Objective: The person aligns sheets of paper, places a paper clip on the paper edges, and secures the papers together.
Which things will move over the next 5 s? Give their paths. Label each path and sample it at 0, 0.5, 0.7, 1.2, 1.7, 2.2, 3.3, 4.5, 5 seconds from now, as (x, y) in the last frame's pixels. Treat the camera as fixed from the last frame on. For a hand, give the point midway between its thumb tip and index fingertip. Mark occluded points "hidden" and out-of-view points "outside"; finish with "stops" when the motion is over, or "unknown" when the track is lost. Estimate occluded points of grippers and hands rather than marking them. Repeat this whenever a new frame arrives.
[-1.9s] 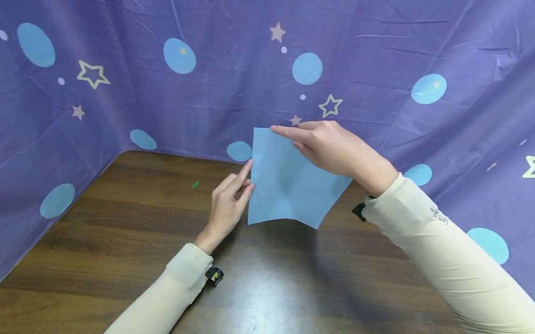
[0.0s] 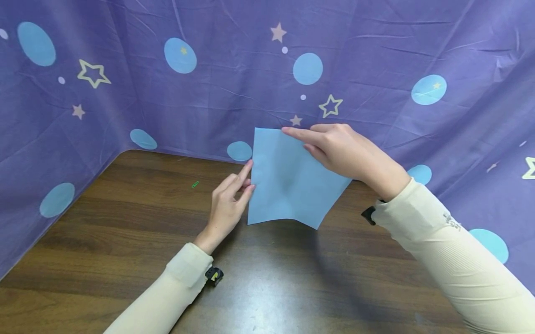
right hand: (290, 137) (292, 138) (293, 138) (296, 138) (300, 139) (305, 140) (313, 142) (320, 142) (323, 143)

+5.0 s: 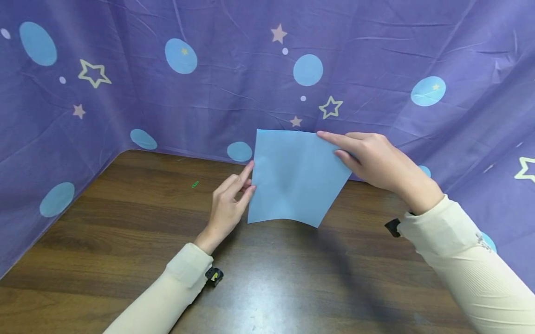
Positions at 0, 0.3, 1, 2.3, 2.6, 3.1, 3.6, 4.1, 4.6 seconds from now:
right hand: (323, 144) (325, 144) (331, 145) (337, 147) (340, 145) (343, 145) (345, 146) (349, 147) (353, 147)

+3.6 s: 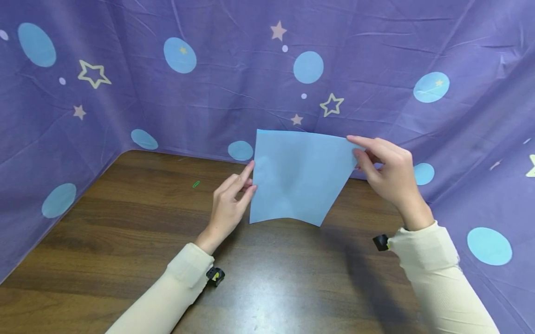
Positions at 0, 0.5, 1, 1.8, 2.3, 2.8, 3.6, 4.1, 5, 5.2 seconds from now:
right hand: (346, 144) (350, 145) (354, 145) (356, 146) (356, 147) (358, 146) (362, 154) (362, 154) (360, 157) (359, 158)

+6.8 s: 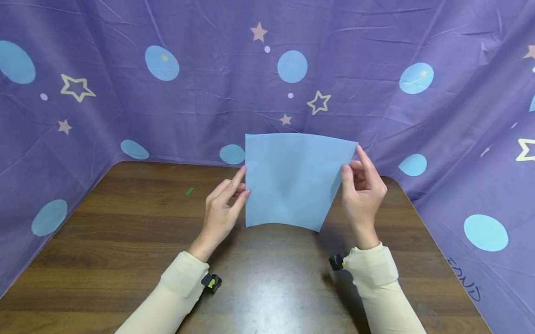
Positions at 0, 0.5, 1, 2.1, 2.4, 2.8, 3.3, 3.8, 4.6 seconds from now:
right hand: (345, 157) (342, 163) (339, 167) (336, 173) (335, 175) (333, 180) (332, 182) (330, 185) (326, 189)

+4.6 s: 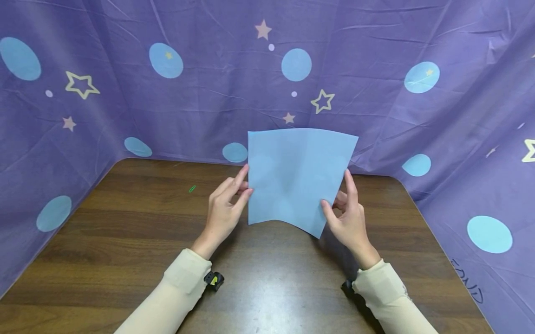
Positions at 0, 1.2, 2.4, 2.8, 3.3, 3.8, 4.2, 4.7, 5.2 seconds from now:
stack of light blue paper sheets: (295, 179) (295, 180) (294, 179) (293, 183) (289, 192) (287, 197) (284, 201) stops
right hand: (329, 188) (329, 188) (327, 188) (325, 187) (321, 188) (320, 190) (317, 191) stops

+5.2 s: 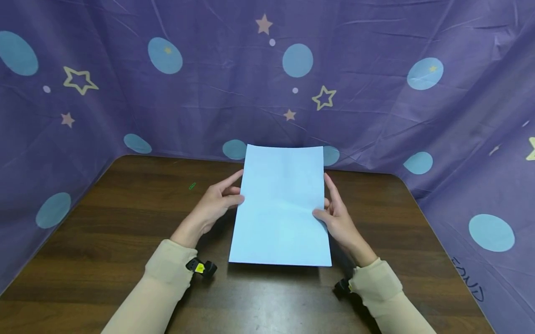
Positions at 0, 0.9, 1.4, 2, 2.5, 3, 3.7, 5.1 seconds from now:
left hand: (237, 183) (237, 184) (237, 185) (237, 185) (231, 178) (209, 170) (192, 180) (187, 188)

